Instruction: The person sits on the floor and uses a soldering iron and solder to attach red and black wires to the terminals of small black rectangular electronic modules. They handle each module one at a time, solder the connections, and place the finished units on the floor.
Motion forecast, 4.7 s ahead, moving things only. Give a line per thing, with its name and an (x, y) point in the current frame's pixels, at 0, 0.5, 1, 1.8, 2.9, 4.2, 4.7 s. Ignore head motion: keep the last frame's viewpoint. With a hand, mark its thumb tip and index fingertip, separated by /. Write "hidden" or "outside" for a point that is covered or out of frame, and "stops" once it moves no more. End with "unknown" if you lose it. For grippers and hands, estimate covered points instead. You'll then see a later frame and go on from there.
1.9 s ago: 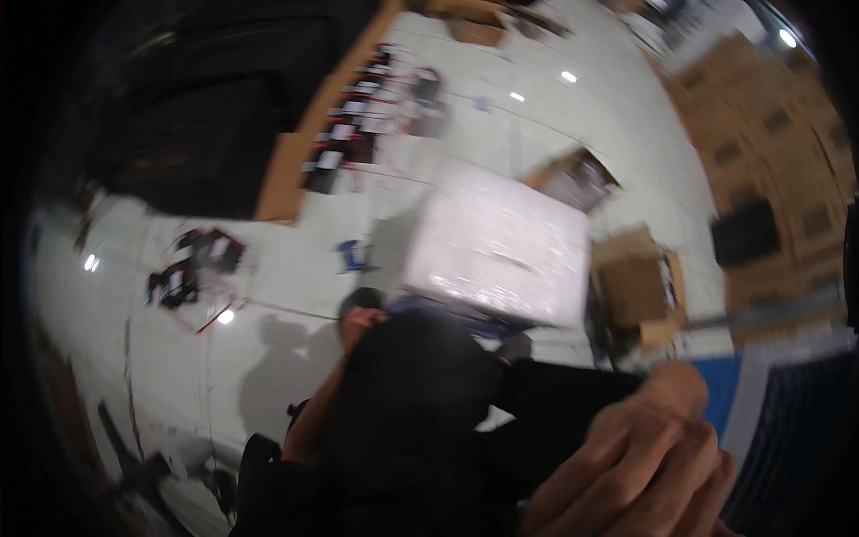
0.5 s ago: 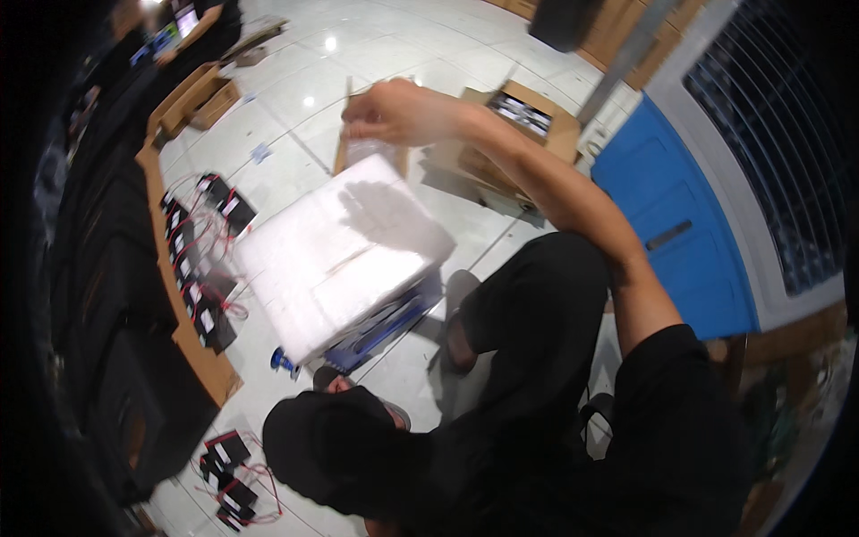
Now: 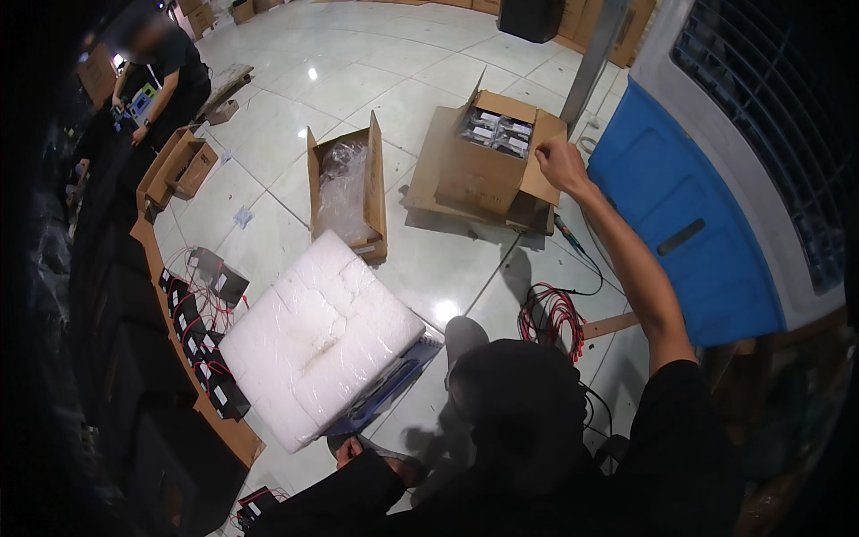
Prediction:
black rectangular battery with white label: hidden hidden (499, 163) (422, 135) (279, 337) (267, 344) (274, 336)
clear plastic bag: hidden hidden (499, 163) (413, 109) (297, 357) (298, 367) hidden
small translucent terminal cap: hidden hidden hidden hidden (277, 302) hidden (250, 319)
left hand: (356, 434)/(357, 436) (353, 439)/(354, 443) (353, 439)/(356, 445) (260, 473)/(264, 468) (314, 373)/(251, 339) (307, 364)/(244, 329) (309, 364)/(239, 329)
right hand: (534, 152)/(538, 150) (462, 231)/(475, 201) (479, 170)/(499, 170) (401, 41)/(426, 57) (309, 379)/(279, 307) (296, 352)/(269, 324) (234, 292)/(228, 280)

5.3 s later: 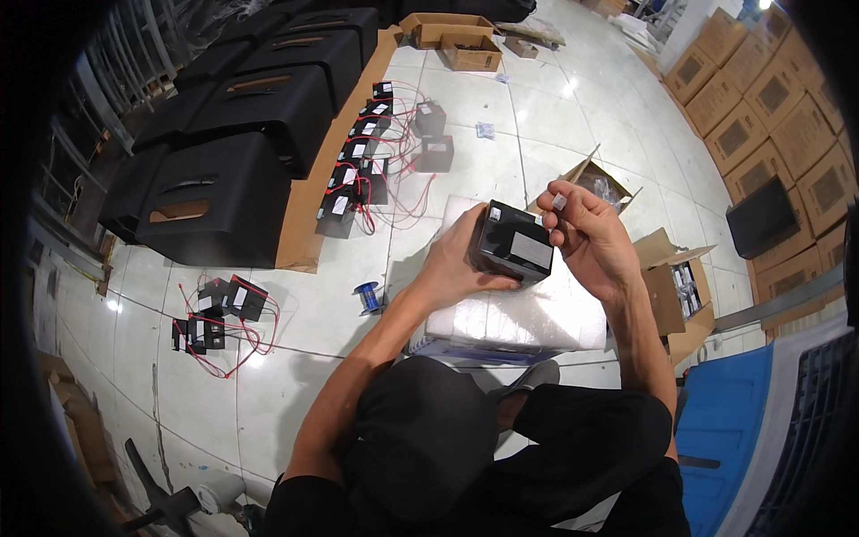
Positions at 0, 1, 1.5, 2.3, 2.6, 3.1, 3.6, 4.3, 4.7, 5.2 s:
black rectangular battery with white label: (513, 243) (512, 243) (498, 241) (506, 237) (513, 244) (501, 247) (496, 240) (578, 229) (555, 261) (564, 257)
clear plastic bag: hidden hidden hidden hidden hidden hidden hidden (486, 250) (480, 247) (463, 251)
left hand: (516, 288)/(487, 202) (515, 287)/(488, 210) (516, 287)/(487, 207) (510, 272)/(489, 202) (514, 286)/(487, 207) (507, 288)/(486, 209) (502, 284)/(479, 208) (476, 237)/(475, 223) (467, 225)/(465, 218) (444, 216)/(450, 207)
right hand: (572, 191)/(543, 186) (569, 190)/(544, 193) (499, 237)/(503, 205) (496, 264)/(503, 241) (639, 236)/(649, 223) (641, 199)/(657, 199) (495, 281)/(517, 207) (567, 243)/(603, 200) (541, 297)/(568, 205) (520, 309)/(533, 230)

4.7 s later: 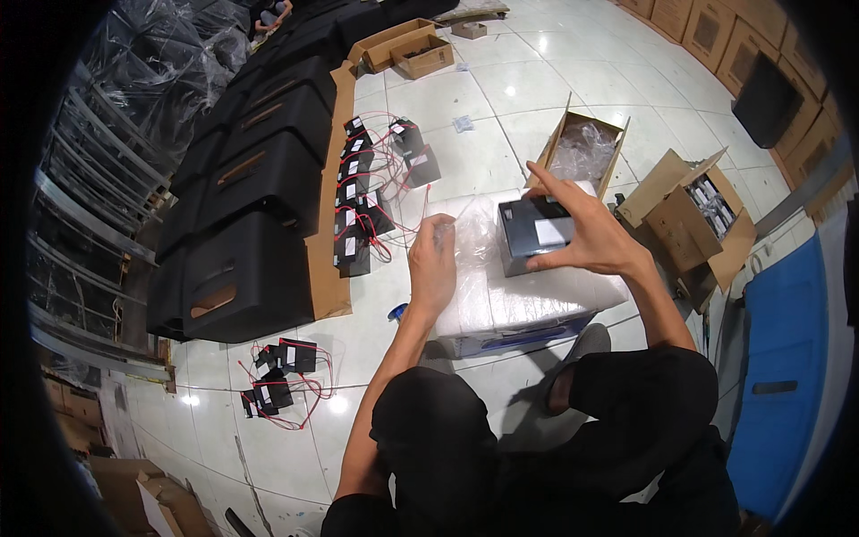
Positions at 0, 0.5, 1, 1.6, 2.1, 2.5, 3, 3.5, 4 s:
black rectangular battery with white label: (536, 234) (539, 227) (539, 227) (539, 227) (539, 227) (539, 227) (539, 227) (537, 230) (506, 233)
clear plastic bag: (476, 242) (444, 256) (596, 87) (589, 144) (580, 151) (583, 169) (579, 153) stops
left hand: (449, 228)/(447, 222) (413, 232)/(420, 221) (453, 257)/(448, 220) (465, 272)/(468, 237) (470, 285)/(476, 245) (475, 306)/(483, 251) (485, 279)/(482, 243) (535, 273)/(496, 201) (482, 262)/(470, 218)
right hand: (535, 273)/(529, 173) (496, 297)/(472, 220) (609, 114)/(602, 92) (615, 149)/(613, 139) (583, 133)/(591, 128) (567, 203)/(564, 194) (578, 153)/(578, 145) (595, 272)/(605, 214) (576, 268)/(595, 230)

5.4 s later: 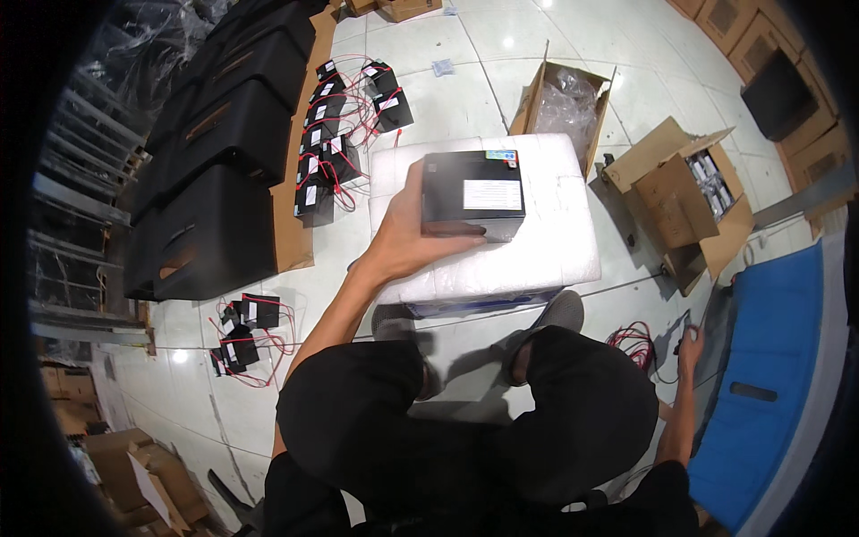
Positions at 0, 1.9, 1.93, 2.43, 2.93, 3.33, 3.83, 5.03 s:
teal soldering iron: (686, 329) (735, 184) (725, 192) (715, 262) (726, 328) (693, 362) (652, 355) (777, 343)
blue solder spool: hidden (313, 232) (305, 226) (342, 237) (330, 284) (333, 301) (336, 321) (336, 321)
red and black wire lead: hidden hidden hidden hidden hidden hidden (624, 368) (733, 336)
left hand: (474, 240)/(450, 161) (328, 229)/(339, 225) (322, 220)/(333, 214) (327, 209)/(333, 201) (317, 260)/(320, 260) (323, 291)/(322, 294) (316, 303)/(314, 304) (684, 313)/(676, 294)
right hand: (687, 330)/(691, 326) (795, 250)/(767, 213) (780, 244)/(753, 212) (726, 291)/(720, 264) (711, 328)/(720, 321) (675, 360)/(685, 359) (634, 376)/(642, 359) (759, 337)/(771, 338)

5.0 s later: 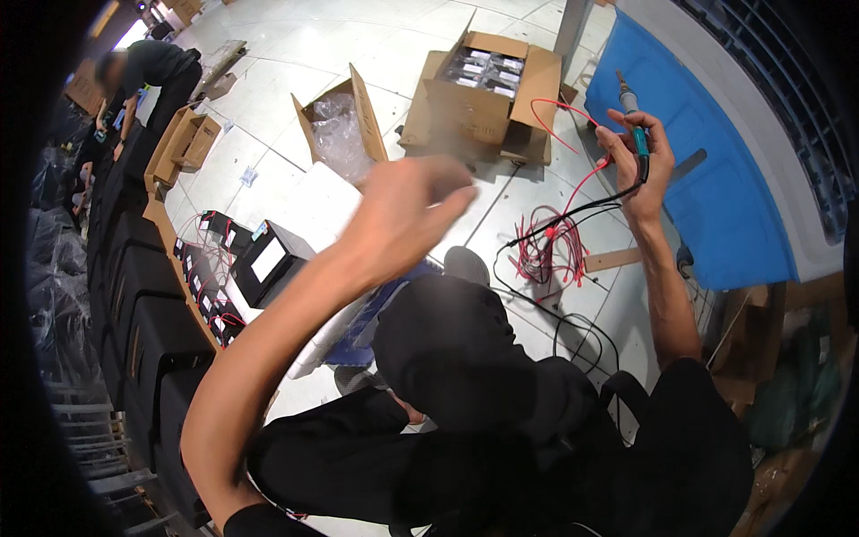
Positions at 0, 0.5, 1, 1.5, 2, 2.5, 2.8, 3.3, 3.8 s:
teal soldering iron: (632, 115) (611, 107) (608, 111) (489, 78) (428, 82) (428, 87) (382, 101) (284, 176) (294, 150)
red and black wire lead: (580, 154) (534, 141) (326, 69) (193, 281) (289, 313) (302, 308) (295, 319) (302, 288) (291, 284)
left hand: (468, 194)/(458, 187) (555, 187)/(554, 198) (340, 51)/(357, 48) (232, 321)/(232, 263) (348, 367)/(345, 356) (305, 316)/(321, 323) (298, 315)/(308, 317) (334, 322)/(330, 306) (293, 323)/(296, 318)
right hand: (603, 130)/(619, 118) (586, 122)/(601, 116) (594, 150)/(588, 138) (448, 149)/(454, 118) (409, 159)/(416, 133) (408, 160)/(416, 134) (369, 169)/(365, 149) (296, 252)/(293, 240) (291, 223)/(303, 216)

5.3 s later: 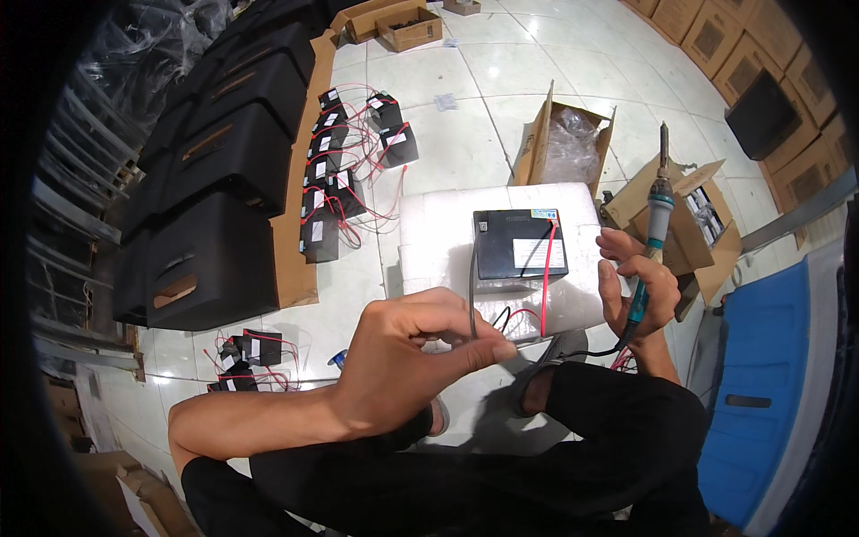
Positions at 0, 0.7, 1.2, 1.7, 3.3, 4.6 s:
red and black wire lead: (517, 315) (512, 324) (506, 328) (499, 331) (499, 330) (484, 325)
left hand: (499, 350)/(499, 346) (489, 362)/(492, 349) (483, 356)/(481, 348) (473, 362)/(463, 353) (465, 356)/(449, 354) (449, 370)/(459, 340)

